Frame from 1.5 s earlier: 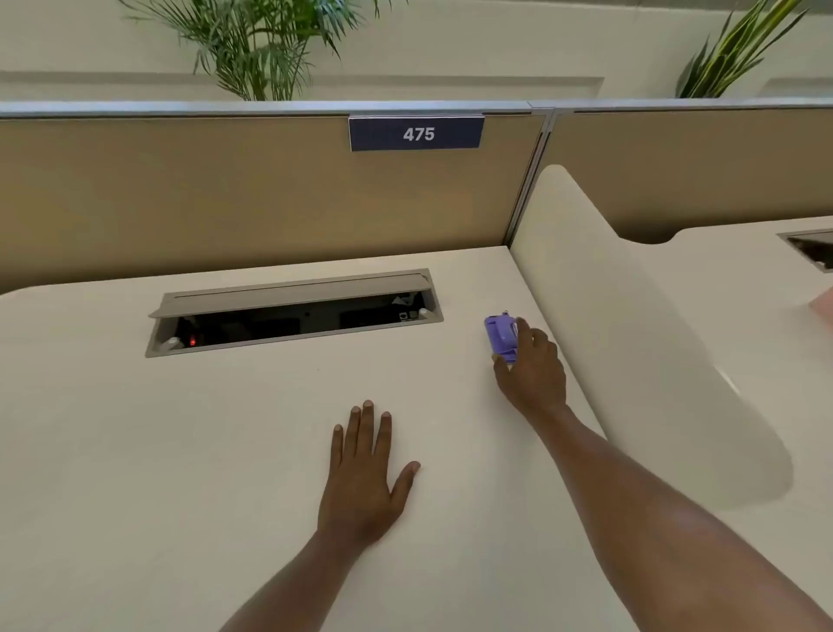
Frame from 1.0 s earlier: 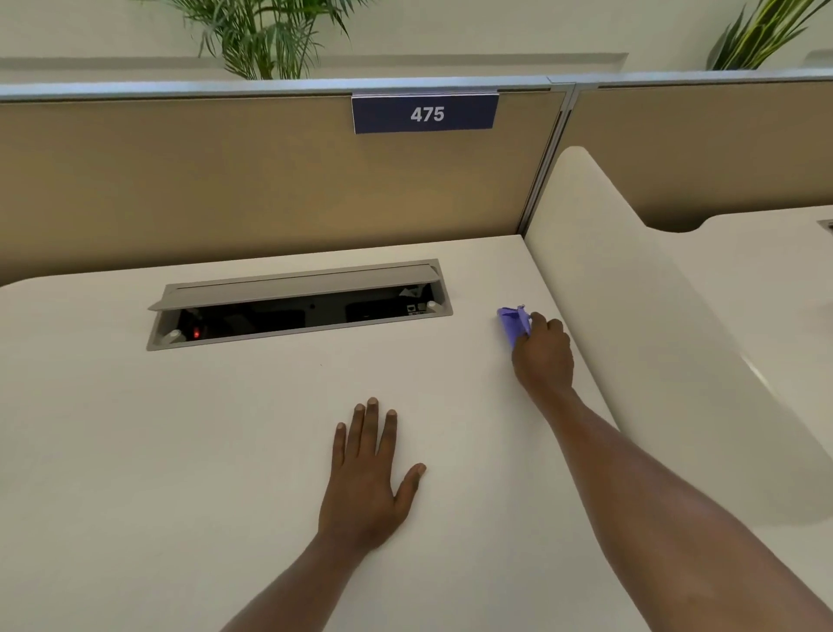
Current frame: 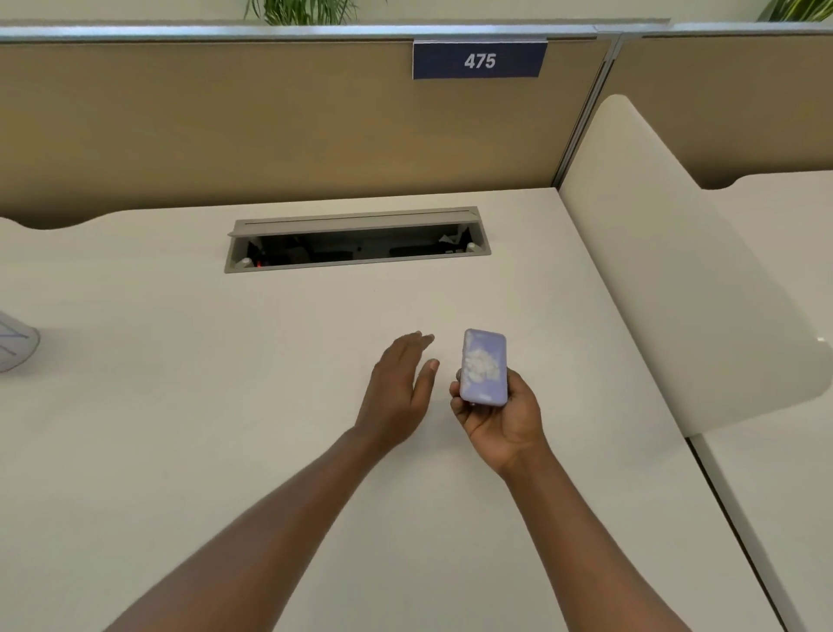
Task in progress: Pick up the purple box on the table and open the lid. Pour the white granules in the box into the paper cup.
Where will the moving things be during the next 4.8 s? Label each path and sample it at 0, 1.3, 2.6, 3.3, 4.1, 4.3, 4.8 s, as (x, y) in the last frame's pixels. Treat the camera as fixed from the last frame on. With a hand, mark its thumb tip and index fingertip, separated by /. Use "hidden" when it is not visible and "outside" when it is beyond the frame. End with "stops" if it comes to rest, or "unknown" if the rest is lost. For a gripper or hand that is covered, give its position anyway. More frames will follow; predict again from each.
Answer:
purple box: (484, 369) (365, 415) (403, 431) (433, 431) (341, 419) (258, 405) (44, 339)
translucent plastic lid: (484, 366) (354, 419) (336, 369) (375, 428) (369, 432) (366, 434) hidden
left hand: (428, 363)/(430, 337) (347, 458)/(365, 453) (317, 359)/(361, 343) (368, 445)/(368, 455) (283, 398)/(326, 379) (199, 388)/(253, 366) outside/(9, 312)
right hand: (490, 368)/(467, 360) (375, 409)/(332, 414) (414, 420)/(372, 419) (441, 422)/(403, 425) (349, 397)/(309, 420) (263, 383)/(225, 408) (77, 323)/(59, 347)

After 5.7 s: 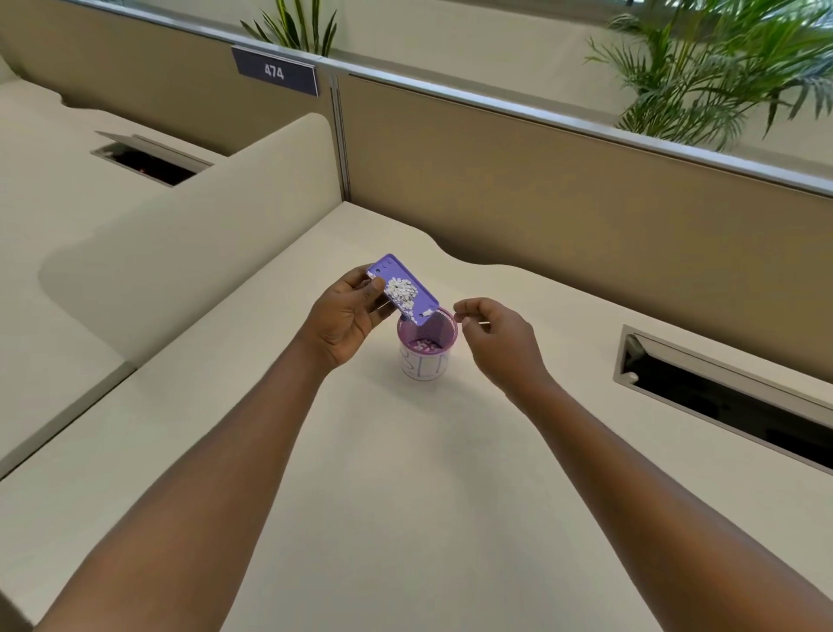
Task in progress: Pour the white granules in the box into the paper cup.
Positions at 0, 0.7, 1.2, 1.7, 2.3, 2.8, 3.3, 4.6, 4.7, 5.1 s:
purple box: (402, 289) (403, 296) (404, 289) (406, 287) (408, 288) (408, 285) (407, 290) (429, 297) (430, 297) (435, 298)
left hand: (382, 282)/(391, 269) (387, 291)/(393, 277) (392, 287)/(396, 270) (395, 284)/(399, 269) (393, 283)/(398, 267) (394, 285)/(399, 268) (394, 286)/(399, 270) (423, 300)/(434, 272) (426, 298)/(437, 270) (435, 304)/(445, 273)
right hand: (474, 322)/(455, 314) (438, 329)/(420, 300) (445, 337)/(418, 308) (443, 335)/(419, 312) (453, 339)/(429, 315) (447, 340)/(423, 310) (444, 329)/(422, 297) (445, 335)/(433, 310) (447, 332)/(438, 307) (448, 328)/(446, 309)

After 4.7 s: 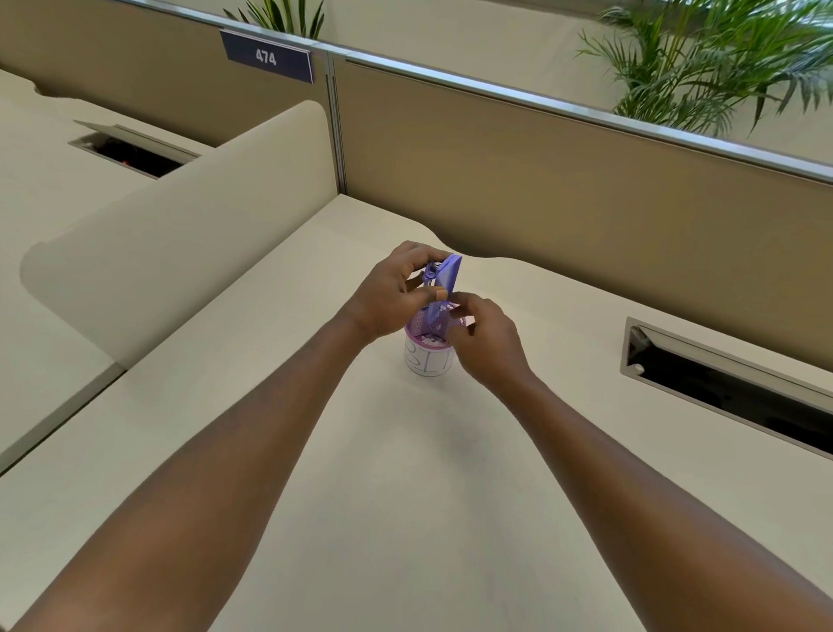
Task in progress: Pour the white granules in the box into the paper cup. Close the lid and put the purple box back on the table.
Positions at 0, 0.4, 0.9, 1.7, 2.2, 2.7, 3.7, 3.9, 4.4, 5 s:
purple box: (440, 289) (446, 291) (442, 298) (437, 297) (420, 282) (558, 400) outside outside outside outside
left hand: (436, 291)/(446, 262) (445, 296)/(455, 265) (437, 302)/(451, 274) (432, 300)/(443, 271) (404, 276)/(408, 261) (532, 376)/(551, 363) outside outside outside outside
right hand: (458, 326)/(446, 300) (458, 321)/(454, 302) (460, 320)/(453, 305) (460, 321)/(455, 296) (502, 333)/(493, 319) (608, 394)/(569, 406) outside outside outside outside

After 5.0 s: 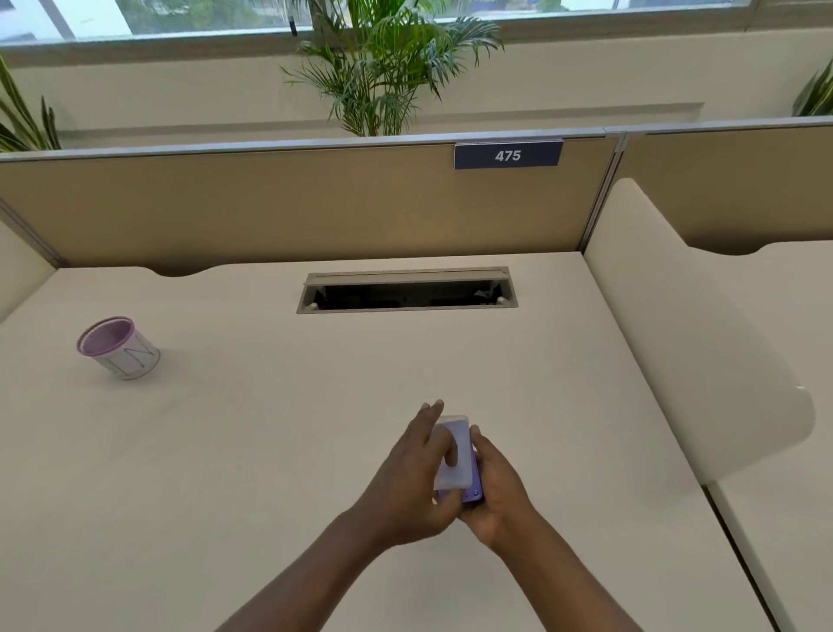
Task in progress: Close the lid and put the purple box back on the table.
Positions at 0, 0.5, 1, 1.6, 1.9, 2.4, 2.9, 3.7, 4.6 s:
purple box: (465, 469) (446, 460) (435, 453) (417, 436) (418, 427) (425, 434) (414, 432) (414, 449) (413, 431)
translucent plastic lid: (453, 452) (439, 456) (430, 450) (412, 430) (411, 419) (422, 432) (409, 431) (407, 449) (407, 432)
left hand: (457, 482)/(454, 458) (456, 493)/(447, 425) (443, 478)/(433, 414) (413, 478)/(415, 429) (411, 463)/(415, 429) (397, 455)/(399, 444) (388, 428)/(392, 435) (392, 405)/(389, 442) (382, 438)/(386, 412)
right hand: (467, 433)/(444, 438) (456, 426)/(431, 434) (444, 420)/(419, 428) (429, 425)/(409, 419) (427, 415)/(407, 416) (438, 403)/(422, 406) (423, 390)/(406, 397) (417, 406)/(406, 416) (431, 411)/(409, 397)

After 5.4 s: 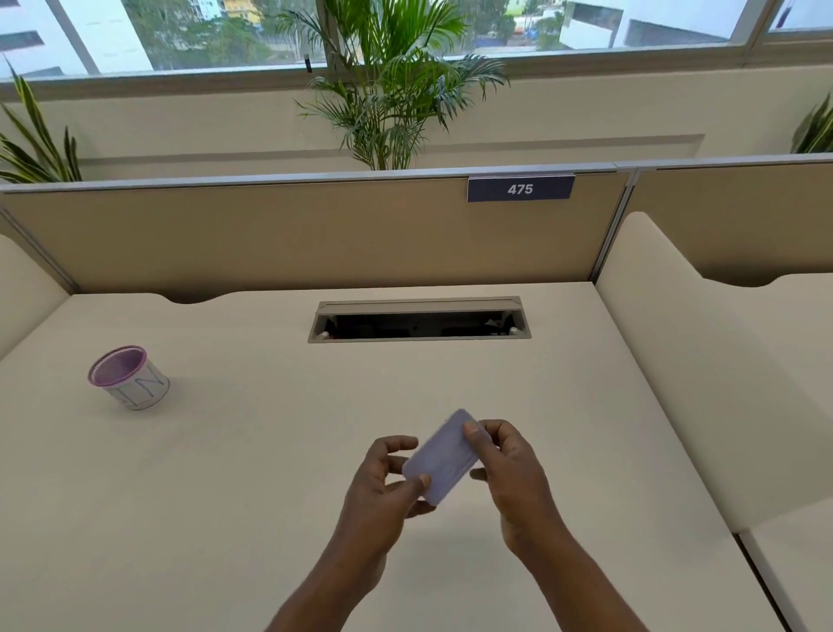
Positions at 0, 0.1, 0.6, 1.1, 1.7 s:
purple box: (442, 457) (438, 449) (439, 445) (463, 448) (579, 372)
translucent plastic lid: (442, 457) (438, 449) (439, 445) (463, 448) hidden
left hand: (425, 475)/(421, 445) (410, 451)/(414, 434) (405, 443)/(417, 431) (429, 447)/(439, 422) (458, 433)/(435, 430)
right hand: (468, 424)/(462, 435) (471, 429)/(463, 443) (477, 440)/(465, 446) (499, 449)/(492, 452) (595, 400)/(591, 388)

